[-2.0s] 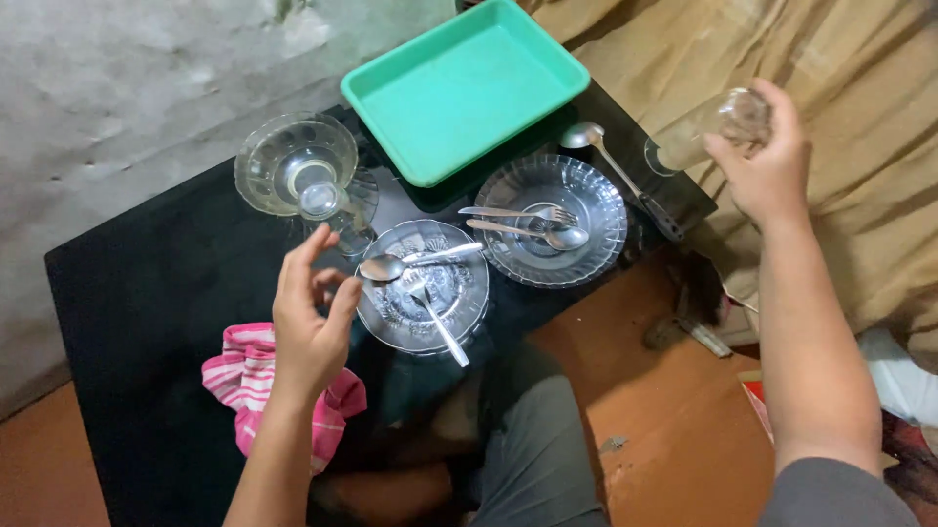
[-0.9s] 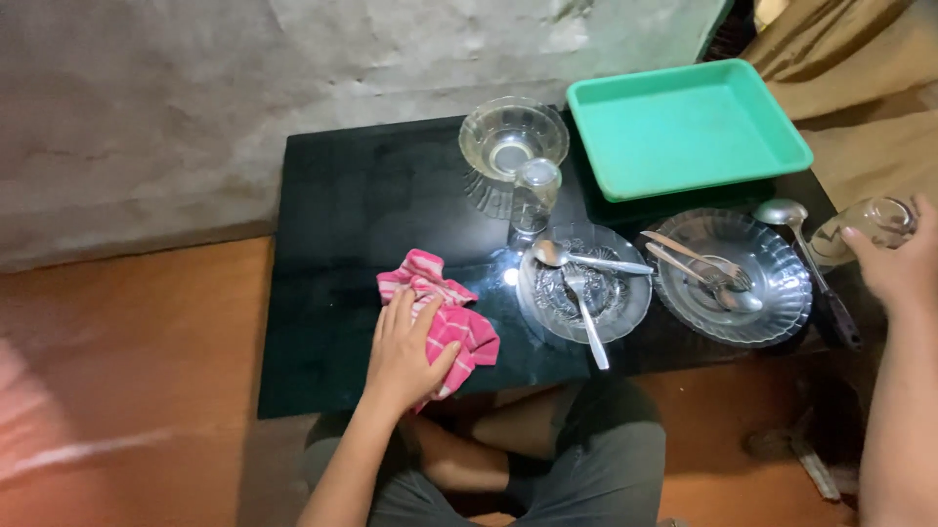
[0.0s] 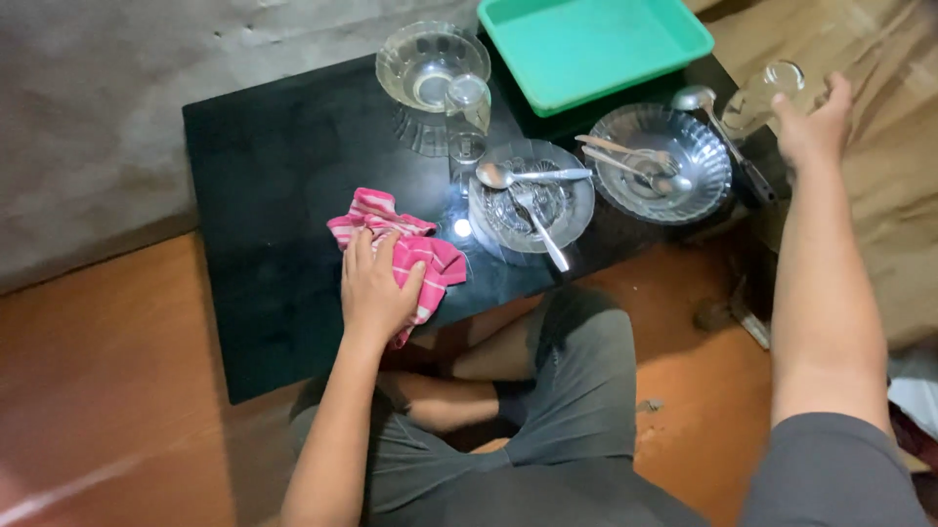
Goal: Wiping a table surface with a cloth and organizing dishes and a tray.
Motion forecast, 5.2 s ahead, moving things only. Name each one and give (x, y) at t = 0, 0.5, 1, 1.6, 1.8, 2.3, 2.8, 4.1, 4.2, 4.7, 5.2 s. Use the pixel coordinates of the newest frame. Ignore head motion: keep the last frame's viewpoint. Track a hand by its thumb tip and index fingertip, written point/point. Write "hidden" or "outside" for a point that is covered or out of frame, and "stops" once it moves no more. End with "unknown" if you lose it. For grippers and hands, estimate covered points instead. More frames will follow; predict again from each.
pink striped cloth: (396, 259) (394, 238) (377, 209) (344, 83) (331, 79) (215, 178) (305, 334) (391, 198) (395, 207) (431, 262) (348, 155)
left hand: (421, 264)/(394, 232) (431, 241)/(398, 207) (415, 225)/(384, 190) (366, 82)/(358, 71) (345, 76)/(343, 71) (235, 174)/(215, 161) (340, 347)/(313, 313) (285, 252)/(274, 244) (285, 253)/(274, 246) (294, 254)/(280, 247) (300, 261)/(281, 249)
right hand: (780, 99)/(831, 74) (725, 125)/(751, 137) (423, 260)/(421, 257) (423, 253)/(425, 261) (426, 253)/(425, 256) (423, 253)/(422, 254) (431, 254)/(430, 256) (352, 242)/(360, 191) (360, 253)/(365, 207) (399, 307)/(397, 257) (318, 193)/(325, 152)

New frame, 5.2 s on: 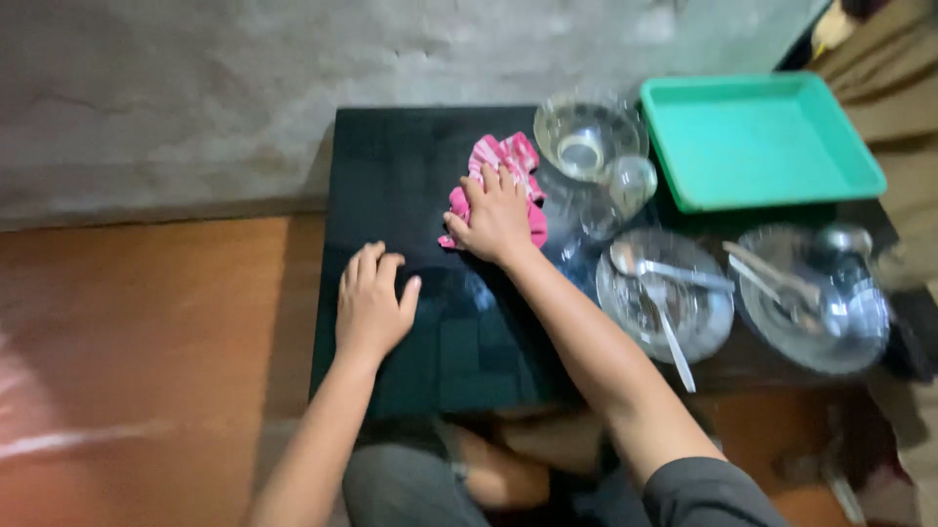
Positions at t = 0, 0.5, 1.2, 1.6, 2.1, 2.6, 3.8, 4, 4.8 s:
pink striped cloth: (497, 193) (438, 132) (490, 146) (510, 200) (547, 307) (485, 344) (488, 129) (507, 143) (543, 255)
left hand: (417, 282)/(401, 265) (383, 248)/(347, 221) (404, 264)/(380, 249) (411, 272)/(382, 255) (410, 269)/(378, 247) (325, 241)/(324, 233) (384, 267)/(359, 245) stops
right hand: (446, 218)/(464, 180) (387, 150)/(407, 123) (443, 160)/(462, 132) (462, 220)/(479, 186) (490, 346)/(505, 290) (428, 410)/(432, 347) (444, 138)/(459, 111) (462, 152)/(481, 123) (490, 273)/(507, 236)

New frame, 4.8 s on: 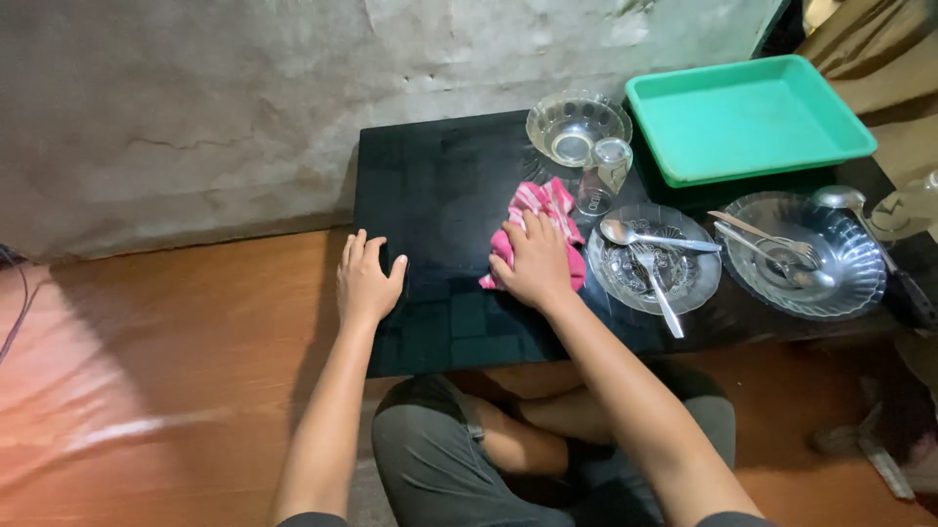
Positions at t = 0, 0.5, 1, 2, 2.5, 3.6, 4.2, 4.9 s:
pink striped cloth: (538, 239) (553, 301) (464, 303) (438, 332) (502, 211) (394, 147) (367, 265) (494, 298)
left hand: (404, 258)/(385, 243) (409, 259)/(390, 240) (435, 281)/(426, 246) (491, 369)/(470, 319) (541, 226)/(529, 196) (417, 144)/(410, 129) (401, 271)/(382, 245) (539, 320)/(525, 275)
right hand: (492, 258)/(506, 225) (501, 330)/(513, 288) (493, 284)/(490, 261) (538, 287)/(537, 265) (542, 285)/(542, 257) (533, 288)/(537, 264) (528, 296)/(536, 270) (542, 283)/(538, 268)

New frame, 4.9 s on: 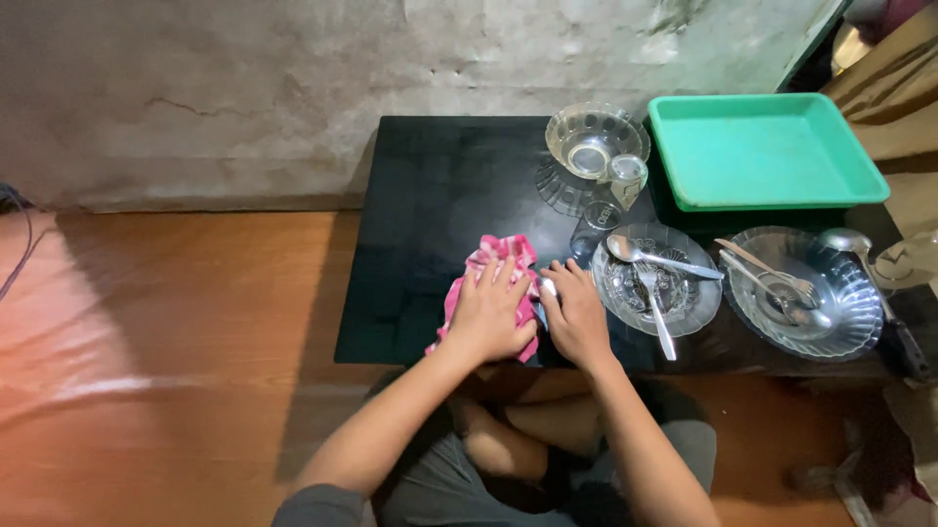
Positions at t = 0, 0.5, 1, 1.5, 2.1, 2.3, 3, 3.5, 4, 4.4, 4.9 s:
pink striped cloth: (492, 297) (507, 199) (490, 136) (404, 158) (423, 287) (446, 318) (490, 219) (491, 158) (402, 145) (383, 210) (492, 319)
left hand: (534, 324)/(526, 278) (545, 224)/(538, 192) (522, 145)/(518, 123) (434, 159)/(418, 144) (462, 304)/(445, 266) (493, 343)/(477, 297) (526, 239)/(518, 206) (528, 169)/(519, 145) (431, 147)/(414, 130) (419, 218)/(398, 196) (496, 300)/(486, 250)
right hand: (542, 288)/(540, 272) (531, 295)/(540, 273) (533, 292)/(539, 270) (532, 293)/(538, 272) (529, 303)/(535, 282) (531, 300)/(535, 282) (532, 299)/(535, 284) (532, 297)/(535, 277) (532, 296)/(536, 275) (527, 299)/(534, 280) (488, 317)/(498, 264)

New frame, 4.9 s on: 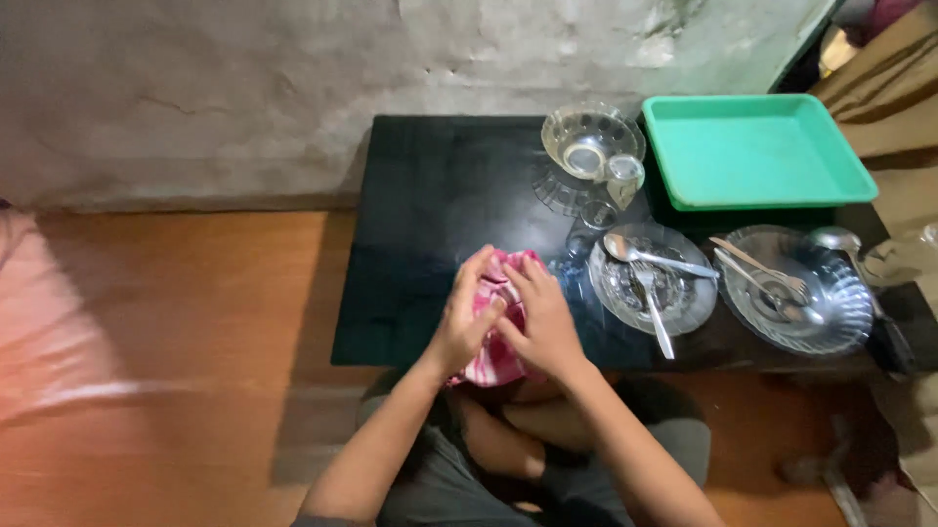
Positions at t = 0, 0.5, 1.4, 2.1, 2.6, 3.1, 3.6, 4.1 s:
pink striped cloth: (495, 319) (458, 275) (531, 321) (502, 186) (482, 141) (426, 144) (498, 161) (501, 226)
left hand: (500, 301)/(489, 250) (366, 285)/(344, 256) (404, 292)/(376, 257) (452, 209)/(442, 199) (428, 181)/(419, 169) (406, 179)/(401, 167) (414, 174)/(411, 169) (448, 189)/(442, 192)
right hand: (490, 318)/(501, 264) (418, 288)/(440, 247) (501, 333)/(514, 299) (471, 185)/(491, 164) (454, 136)/(478, 120) (397, 152)/(406, 130) (470, 157)/(492, 136) (469, 228)/(491, 198)

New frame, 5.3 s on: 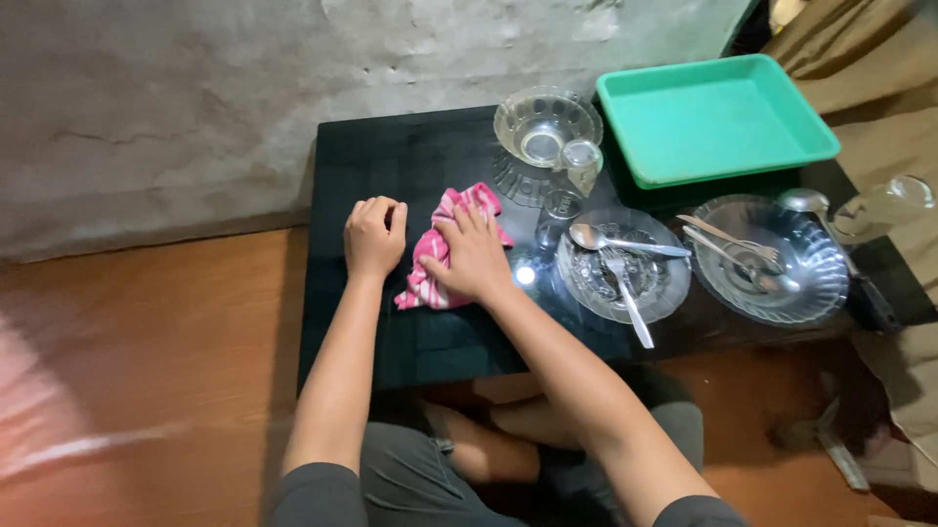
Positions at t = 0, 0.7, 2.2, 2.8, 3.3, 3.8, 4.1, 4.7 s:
pink striped cloth: (456, 249) (475, 242) (514, 256) (517, 267) stops
left hand: (405, 205)/(399, 215) (416, 210)/(407, 217) (511, 269)/(500, 250) (507, 271)/(501, 253) (525, 282)/(512, 257) (511, 272)/(499, 249) (485, 258)/(478, 244) (475, 256)/(473, 247)
right hand: (419, 259)/(436, 222) (440, 256)/(456, 220) (497, 267)/(497, 239) (617, 285)/(623, 265) (685, 271)/(692, 257) (635, 215)/(656, 181) (570, 195)/(603, 131) (568, 204)/(608, 142)

